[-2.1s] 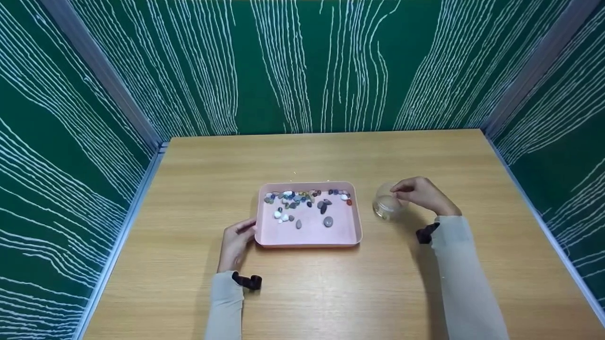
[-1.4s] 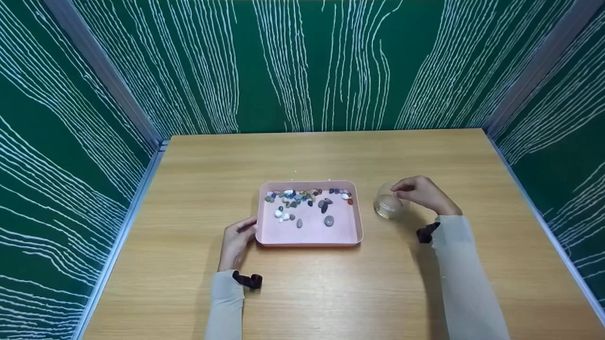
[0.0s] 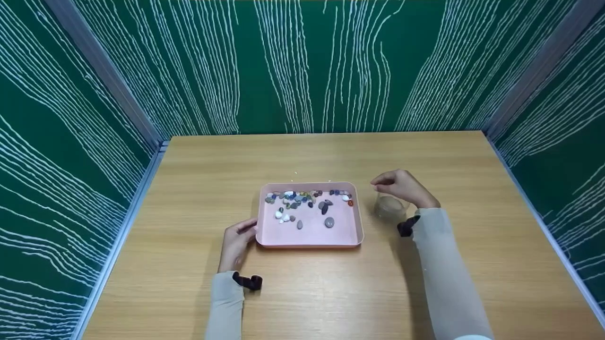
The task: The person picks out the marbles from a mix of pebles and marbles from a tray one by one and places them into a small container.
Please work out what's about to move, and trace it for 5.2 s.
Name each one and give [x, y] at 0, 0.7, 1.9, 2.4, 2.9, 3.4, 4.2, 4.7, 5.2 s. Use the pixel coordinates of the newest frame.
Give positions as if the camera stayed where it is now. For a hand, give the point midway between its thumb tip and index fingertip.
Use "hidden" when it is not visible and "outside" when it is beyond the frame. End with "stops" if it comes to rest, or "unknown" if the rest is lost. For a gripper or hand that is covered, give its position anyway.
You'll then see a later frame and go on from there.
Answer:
right hand: [385, 185] [362, 185] [331, 185] [319, 188] [312, 195] [310, 199] [310, 204] [312, 202] [318, 195]

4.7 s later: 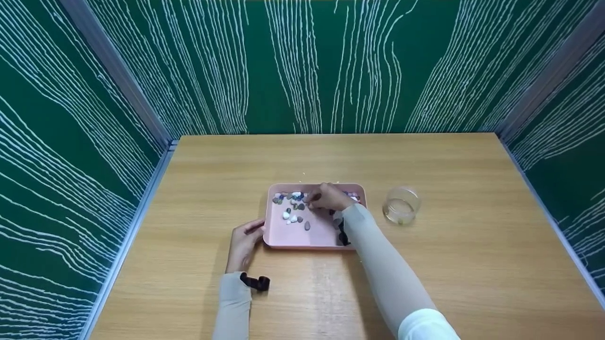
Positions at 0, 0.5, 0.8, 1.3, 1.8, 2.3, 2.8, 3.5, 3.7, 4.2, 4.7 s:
small glass marble: [308, 203] [312, 199] [318, 196] [327, 194] [340, 191] [353, 190] [369, 188] [388, 190] [393, 190] [400, 192] [402, 193]
right hand: [320, 203] [325, 197] [331, 195] [339, 191] [353, 189] [365, 188] [382, 187] [402, 189] [405, 189] [412, 190] [413, 190]

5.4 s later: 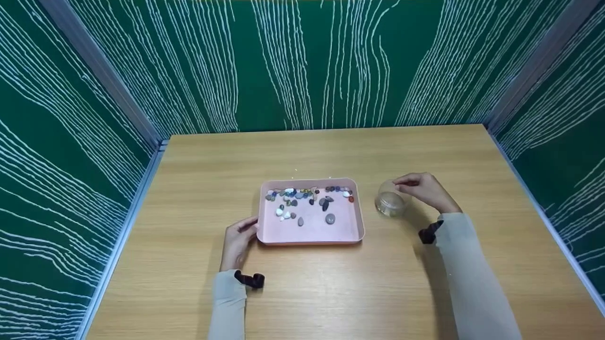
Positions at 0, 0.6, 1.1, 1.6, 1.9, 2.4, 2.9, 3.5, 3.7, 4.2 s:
right hand: [406, 182] [406, 181] [403, 180] [397, 178] [392, 177] [383, 174] [368, 173] [352, 177] [347, 179] [340, 185]

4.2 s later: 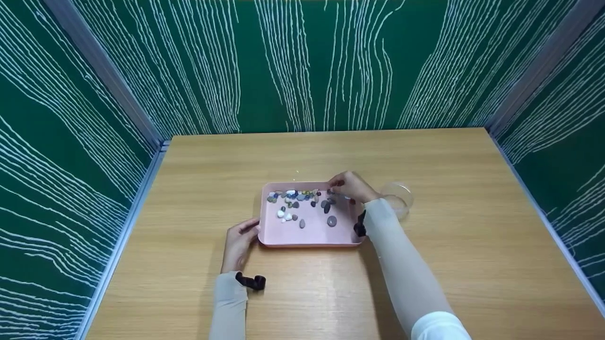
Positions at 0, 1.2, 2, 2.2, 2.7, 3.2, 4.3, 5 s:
small glass marble: hidden [328, 195] [327, 197] [327, 197] [327, 196] [330, 193] [348, 188] [370, 187]
right hand: [342, 188] [340, 196] [337, 198] [338, 198] [338, 195] [341, 192] [359, 188] [382, 185]

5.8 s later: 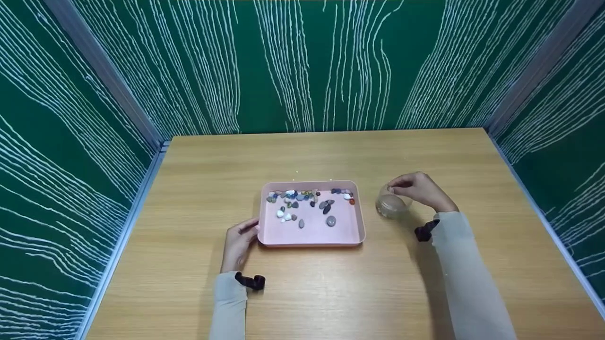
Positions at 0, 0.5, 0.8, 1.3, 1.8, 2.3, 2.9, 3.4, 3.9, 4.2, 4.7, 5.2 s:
right hand: [401, 187] [408, 188] [409, 187] [411, 186] [410, 186] [406, 186] [399, 183] [387, 180] [371, 179] [360, 177] [344, 181] [331, 187]

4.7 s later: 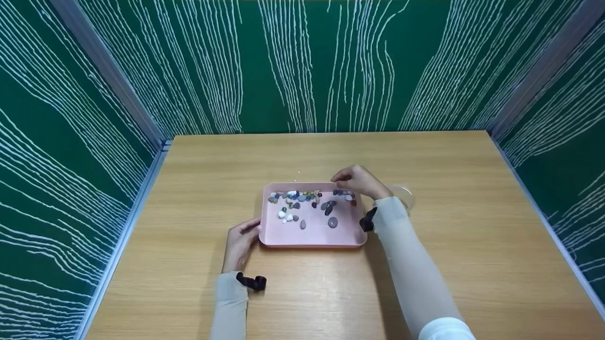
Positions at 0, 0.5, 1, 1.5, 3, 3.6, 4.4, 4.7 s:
right hand: [346, 182] [333, 188] [327, 190] [322, 195] [323, 198] [324, 197] [329, 195] [332, 192]

